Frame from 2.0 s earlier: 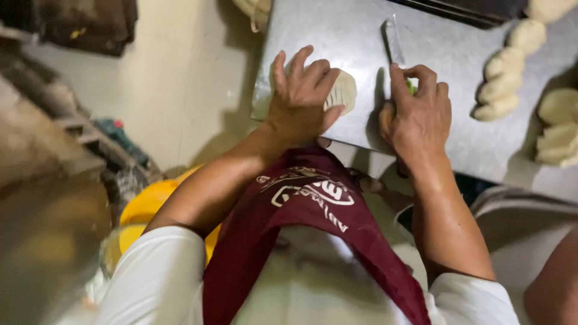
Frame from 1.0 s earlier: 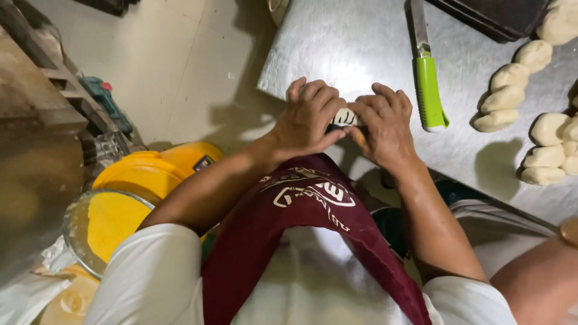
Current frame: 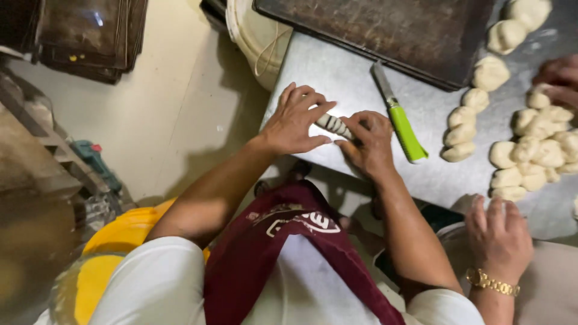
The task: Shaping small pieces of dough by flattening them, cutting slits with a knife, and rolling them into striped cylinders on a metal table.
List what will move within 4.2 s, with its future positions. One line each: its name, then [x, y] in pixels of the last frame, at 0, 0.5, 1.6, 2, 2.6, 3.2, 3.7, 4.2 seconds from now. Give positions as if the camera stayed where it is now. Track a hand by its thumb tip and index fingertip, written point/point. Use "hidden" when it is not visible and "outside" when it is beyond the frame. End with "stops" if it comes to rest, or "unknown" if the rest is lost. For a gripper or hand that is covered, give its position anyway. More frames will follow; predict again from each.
green-handled knife: [397, 114] [397, 114] [397, 114] [397, 114] [397, 114] [397, 114] [400, 108] [343, 152]
piece of pale dough: [334, 125] [340, 116] outside hidden hidden hidden hidden hidden
piece of pale dough: [459, 152] [459, 152] [459, 152] [459, 152] [407, 139] [329, 112] [346, 109] [344, 115]
left hand: [329, 142]/[334, 107] [333, 115]/[333, 98] outside [339, 61]/[337, 50] [314, 139]/[321, 129] [343, 156]/[346, 127] [358, 152]/[362, 111] [315, 128]/[330, 110]
right hand: [334, 142]/[340, 122] [346, 119]/[351, 106] outside [483, 144]/[495, 132] [416, 137]/[428, 120] [316, 74]/[317, 66] [402, 133]/[412, 100] [338, 174]/[349, 132]

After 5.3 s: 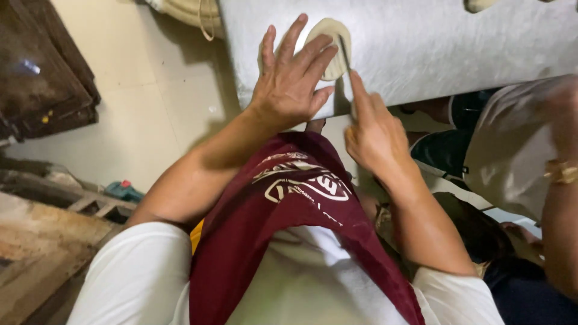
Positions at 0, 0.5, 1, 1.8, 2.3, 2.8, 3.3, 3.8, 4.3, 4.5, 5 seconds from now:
green-handled knife: [352, 93] [361, 93] outside stops
piece of pale dough: [329, 49] [331, 48] [342, 43] [339, 71] [342, 95] [342, 59] [340, 44] [330, 38] outside outside hidden
left hand: [334, 90]/[332, 47] [342, 86]/[341, 36] [356, 50]/[333, 17] [356, 88]/[333, 65] [344, 109]/[336, 84] [334, 75]/[335, 53] [339, 52]/[331, 38] [317, 53]/[307, 17] outside outside outside
right hand: [354, 125]/[354, 71] [366, 133]/[362, 80] [376, 43]/[357, 22] [346, 53]/[350, 51] [349, 105]/[344, 77] [341, 73]/[341, 48] [348, 49]/[350, 35] [346, 42]/[360, 38] outside outside outside

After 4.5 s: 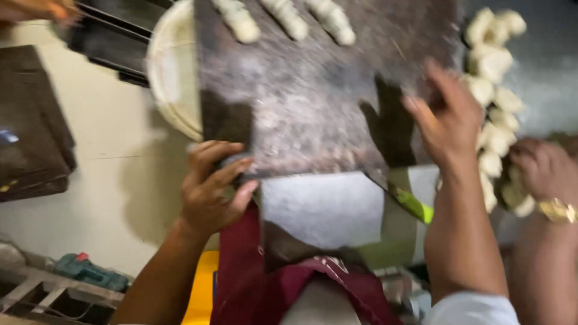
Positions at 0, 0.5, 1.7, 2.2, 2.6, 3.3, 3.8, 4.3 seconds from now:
green-handled knife: [400, 195] [400, 195] [400, 195] [400, 195] [394, 187] [328, 270] [336, 275] [337, 270]
piece of pale dough: hidden [470, 74] [325, 248] [332, 268] [332, 241] [328, 245] [329, 247] [327, 242]
left hand: [254, 178]/[249, 163] [347, 266]/[354, 256] [342, 281]/[340, 257] [357, 292]/[342, 266] [350, 269]/[351, 251] [310, 266]/[318, 255] [314, 269]/[322, 255] [326, 275]/[332, 236]
right hand: [402, 97]/[427, 66] [466, 77]/[484, 62] [342, 232]/[343, 226] [330, 260]/[312, 242] [404, 225]/[399, 201] [330, 300]/[332, 268] [335, 318]/[342, 277] [337, 295]/[344, 263]

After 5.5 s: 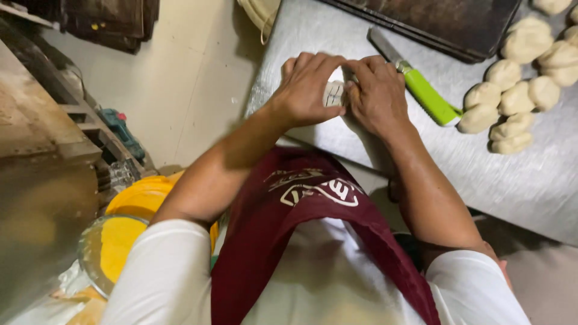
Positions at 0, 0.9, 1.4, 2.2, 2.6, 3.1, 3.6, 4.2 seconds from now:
piece of pale dough: [334, 91] [325, 109] [332, 106] [387, 30] outside outside outside outside
piece of pale dough: hidden hidden hidden hidden hidden hidden [529, 35] [534, 23]
left hand: [343, 109]/[348, 65] [327, 121]/[330, 104] [327, 113]/[323, 106] [305, 46]/[306, 20] outside outside outside outside
right hand: [351, 84]/[347, 64] [327, 119]/[338, 101] [331, 114]/[335, 103] [378, 59]/[389, 39] outside [564, 37]/[576, 20] [520, 55]/[544, 36] [538, 23]/[557, 1]

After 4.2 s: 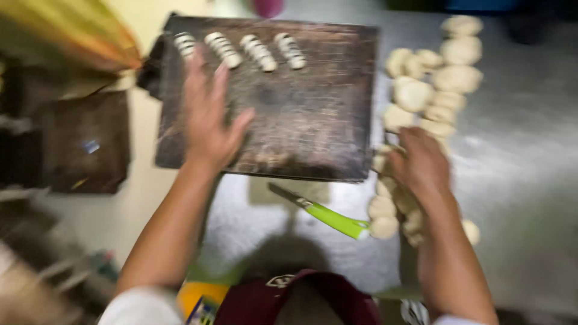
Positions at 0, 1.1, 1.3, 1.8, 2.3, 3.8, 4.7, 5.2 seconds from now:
green-handled knife: [318, 210] [318, 210] [318, 210] [318, 210] [318, 210] [284, 265] [321, 269] [337, 208]
piece of pale dough: [390, 153] [284, 228] [294, 223] [275, 228] [276, 235] [277, 227] stops
piece of pale dough: hidden [268, 234] [256, 229] [216, 220] stops
left hand: [253, 111]/[224, 66] [264, 236]/[267, 206] [244, 234]/[247, 216] [259, 274]/[262, 251] [282, 299]/[288, 263] [261, 273]/[262, 238] [277, 268]/[273, 238] [279, 251]/[266, 229]
right hand: [392, 154]/[398, 135] [260, 264]/[279, 242] [303, 236]/[309, 219] [272, 228]/[273, 213] [222, 230]/[224, 205] [277, 306]/[268, 271] [311, 310]/[305, 268] [269, 236]/[271, 229]

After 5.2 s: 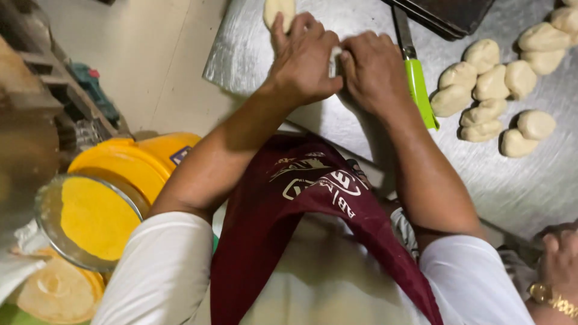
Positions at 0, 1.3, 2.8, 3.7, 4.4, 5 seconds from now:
green-handled knife: [414, 65] [414, 65] [414, 65] [414, 65] [381, 113] [311, 111]
piece of pale dough: [335, 61] [335, 104] outside hidden hidden hidden
piece of pale dough: [279, 12] [279, 12] [279, 12] [309, 66] [325, 65] [330, 69]
left hand: [342, 81]/[333, 54] [318, 114]/[325, 94] outside [323, 112]/[330, 81] [326, 111]/[325, 40] [291, 88]/[311, 60]
right hand: [343, 53]/[345, 50] [328, 116]/[336, 97] outside [293, 30]/[305, 11] [374, 126]/[383, 89] [293, 128]/[316, 82]

